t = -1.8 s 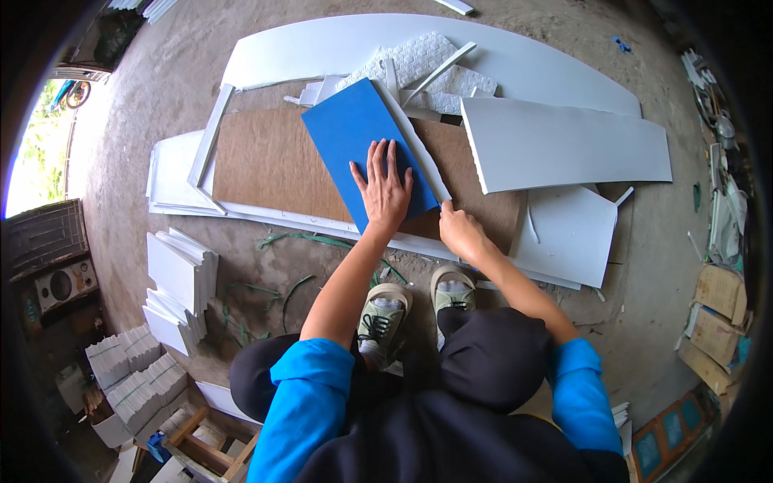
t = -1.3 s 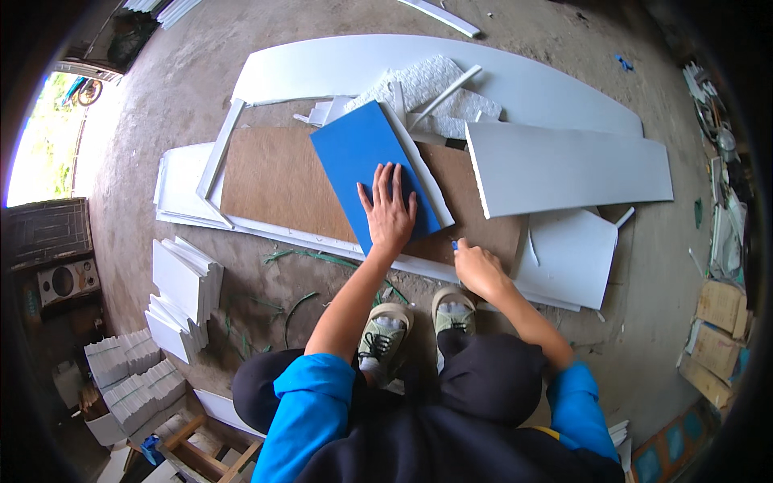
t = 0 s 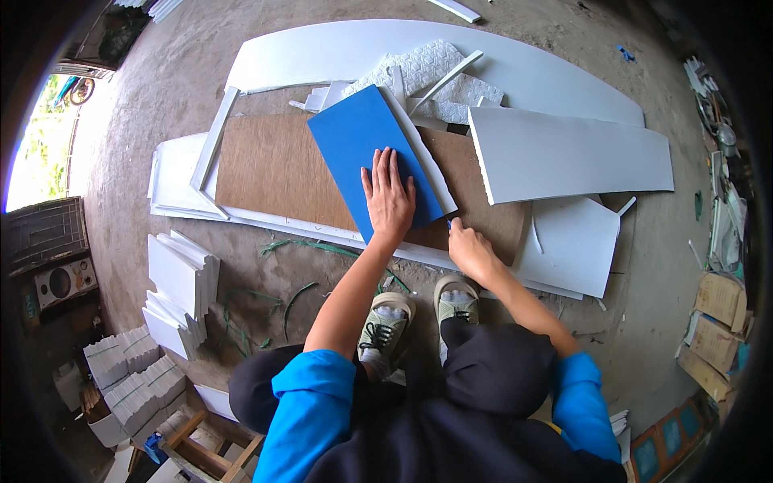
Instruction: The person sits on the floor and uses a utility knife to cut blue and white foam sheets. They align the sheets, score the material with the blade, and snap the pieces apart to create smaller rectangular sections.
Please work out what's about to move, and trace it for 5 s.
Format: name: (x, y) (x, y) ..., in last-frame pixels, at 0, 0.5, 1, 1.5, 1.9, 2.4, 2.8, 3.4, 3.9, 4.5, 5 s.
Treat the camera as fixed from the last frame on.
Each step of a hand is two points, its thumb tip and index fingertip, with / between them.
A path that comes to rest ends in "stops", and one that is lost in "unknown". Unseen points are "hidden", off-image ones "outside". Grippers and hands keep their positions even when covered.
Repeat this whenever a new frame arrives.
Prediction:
blue rectangular sheet: (372, 157) (376, 168) (377, 166) (370, 278) (357, 335) (338, 177) (267, 289) stops
blue utility knife: (451, 225) (475, 209) (471, 180) (522, 114) (480, 60) (658, 66) (568, 72) (533, 153) (493, 130) (467, 152) (452, 139)
small white foam rectangle: (415, 149) (415, 149) (417, 148) (475, 251) (473, 256) (545, 94) (430, 153) (390, 225) (382, 216) (397, 214) (391, 219)
left hand: (408, 179)/(393, 152) (376, 111)/(353, 94) (383, 95)/(359, 85) (436, 161)/(395, 87) (391, 152)/(329, 79) (294, 108)/(267, 110) (266, 74)/(222, 60) (407, 144)/(400, 110) (403, 121)/(388, 95) (426, 114)/(409, 95) (424, 130)/(406, 117)
right hand: (457, 234)/(460, 228) (476, 216)/(478, 216) (463, 184)/(464, 187) (482, 139)/(469, 83) (425, 96)/(434, 69) (634, 46)/(638, 55) (525, 63)/(531, 45) (520, 155)/(518, 119) (509, 152)/(520, 156) (470, 185)/(492, 181) (453, 170)/(479, 170)

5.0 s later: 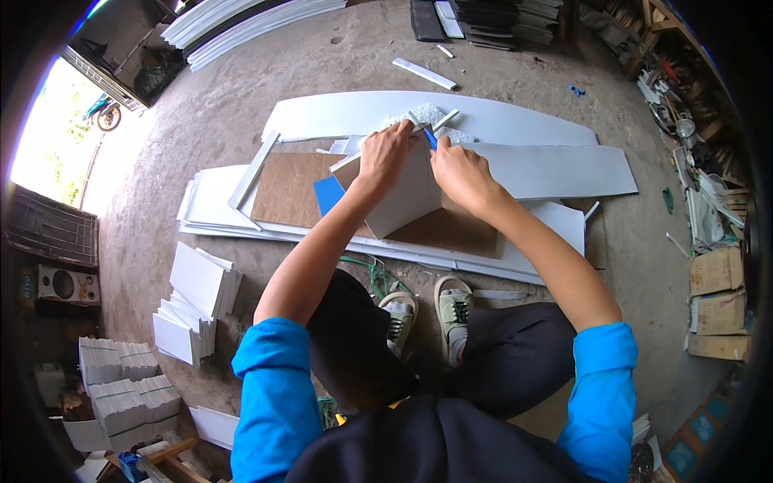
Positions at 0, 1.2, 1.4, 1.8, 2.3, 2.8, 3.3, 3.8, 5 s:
blue utility knife: (430, 138) (431, 147) (431, 151) (440, 187) (436, 199) (436, 210) (448, 212) hidden (471, 229)
small white foam rectangle: (399, 187) (399, 189) (396, 188) (400, 185) (394, 184) (403, 180) (413, 175) (416, 177) (371, 75)
left hand: (415, 139)/(405, 133) (422, 137)/(413, 127) (421, 132)/(411, 123) (433, 146)/(419, 130) (424, 147)/(410, 134) (427, 146)/(410, 135) (447, 147)/(432, 136) (450, 153)/(437, 142) (285, 111)/(290, 108)
right hand: (432, 154)/(448, 155) (441, 165)/(447, 164) (442, 170)/(448, 170) (448, 202)/(450, 206) (439, 211)/(447, 208) (441, 226)/(445, 220) (447, 224)/(455, 219) (447, 224)/(452, 222) (497, 111)/(484, 114)

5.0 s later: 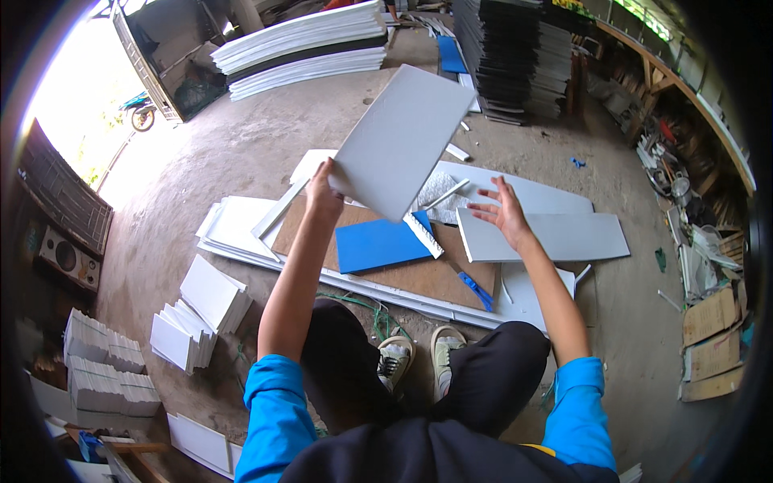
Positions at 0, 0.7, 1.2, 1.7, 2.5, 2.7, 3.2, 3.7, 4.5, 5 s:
blue rectangular sheet: (383, 243) (383, 243) (383, 243) (383, 243) (383, 243) (383, 243) (383, 243) (390, 235) (383, 211) (457, 240)
blue utility knife: (472, 285) (472, 285) (472, 285) (472, 285) (472, 285) (472, 285) (472, 285) (462, 278) (484, 260) (518, 258)
small white foam rectangle: (401, 141) (429, 139) (375, 156) (266, 218) (210, 289) stops
narrow rough white foam strip: (423, 235) (423, 235) (423, 235) (423, 235) (423, 235) (423, 235) (423, 235) (423, 235) (413, 201) (421, 199)
left hand: (329, 159)/(332, 157) (373, 169)/(373, 162) (355, 205)/(353, 195) (262, 254)/(251, 253) (222, 316)/(206, 319) (230, 303)/(209, 297) (356, 261)/(351, 236) (397, 281)/(401, 257) (399, 221)/(403, 206) (459, 206)/(462, 196)
right hand: (498, 179)/(489, 182) (457, 180)/(452, 177) (423, 194)/(418, 185) (318, 214)/(320, 197) (242, 281)/(237, 268) (257, 276)/(251, 269) (457, 236)/(455, 230) (469, 288)/(467, 271) (475, 257)/(476, 254) (508, 252)/(510, 251)

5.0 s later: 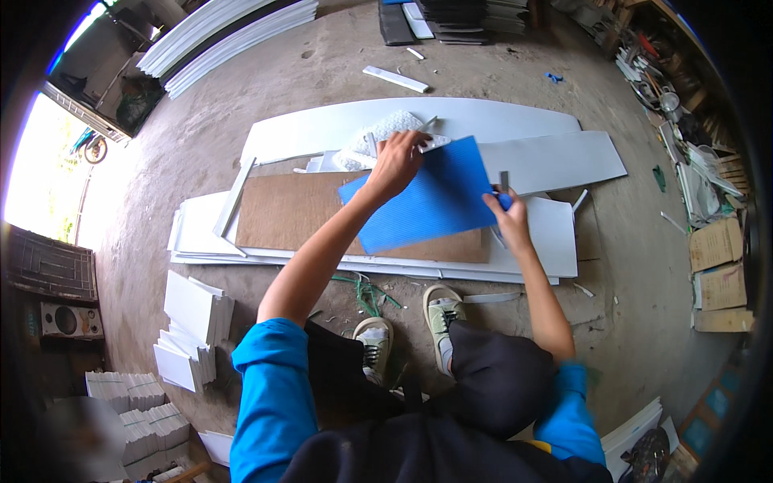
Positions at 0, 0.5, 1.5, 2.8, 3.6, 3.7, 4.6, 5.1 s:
blue rectangular sheet: (423, 197) (560, 229) (446, 209) (415, 213) (405, 225) (404, 225) (425, 238) (425, 235)
blue utility knife: (504, 200) (606, 286) (518, 227) (523, 219) stops
long white foam sheet: (543, 162) (524, 164) (471, 218) (486, 222) stops
left hand: (419, 151)/(421, 138) (448, 194)/(431, 179) (340, 244)/(333, 222) (357, 217)/(351, 204) (344, 237)/(335, 226) (344, 237)/(335, 225) (392, 188)/(397, 177) (365, 229)/(356, 213)
right hand: (491, 196)/(493, 193) (613, 262)/(610, 260) (508, 204)/(508, 206) (476, 202)/(488, 184) (460, 232)/(471, 213) (459, 232)/(470, 213) (471, 237)/(491, 212) (476, 233)/(491, 210)

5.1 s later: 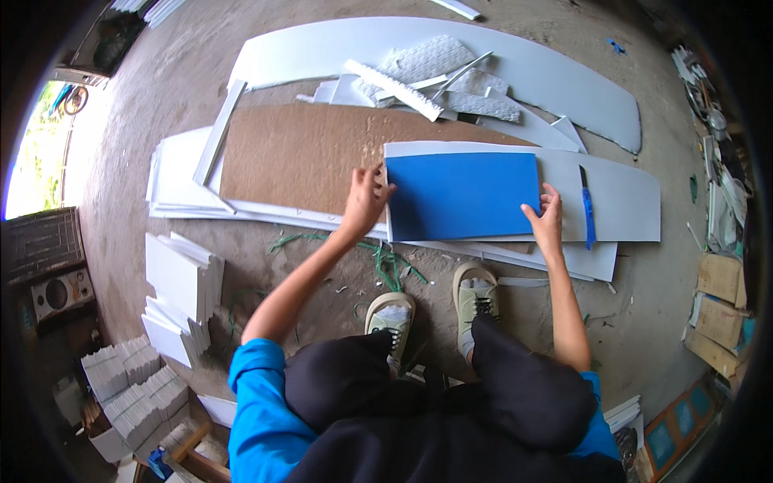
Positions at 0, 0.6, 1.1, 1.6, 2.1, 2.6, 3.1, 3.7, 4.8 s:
blue rectangular sheet: (463, 196) (463, 196) (461, 197) (458, 197) (459, 197) (457, 194) (455, 195) (466, 190) (434, 190)
left hand: (392, 185)/(381, 162) (393, 207)/(389, 177) (399, 225)/(387, 187) (398, 243)/(390, 200) (397, 243)/(391, 202) (486, 240)/(490, 195) (515, 240)/(513, 193) (422, 197)/(385, 185) (397, 186)/(390, 165)
right hand: (523, 207)/(545, 184) (527, 212)/(548, 184) (523, 212)/(544, 179) (516, 211)/(538, 178) (514, 214)/(537, 179) (509, 212)/(531, 178) (514, 207)/(536, 175) (526, 203)/(543, 175) (490, 197)/(511, 171)

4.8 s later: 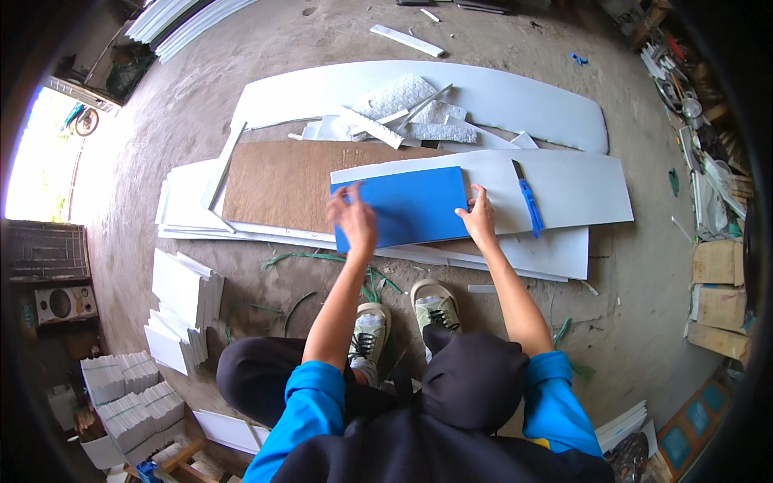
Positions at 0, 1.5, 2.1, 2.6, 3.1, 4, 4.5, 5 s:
blue utility knife: (529, 200) (529, 200) (529, 200) (529, 200) (529, 200) (523, 190) (495, 197) (487, 198)
left hand: (369, 205)/(362, 187) (362, 217)/(348, 195) (354, 252)/(337, 224) (368, 251)/(340, 223) (452, 240)/(448, 197) (453, 173)/(442, 155) stops
right hand: (455, 212)/(473, 186) (465, 212)/(481, 183) (464, 208)/(480, 180) (462, 208)/(479, 179) (457, 211)/(473, 185) (520, 203)/(532, 191) (490, 197)/(486, 212) (481, 201)/(476, 200)

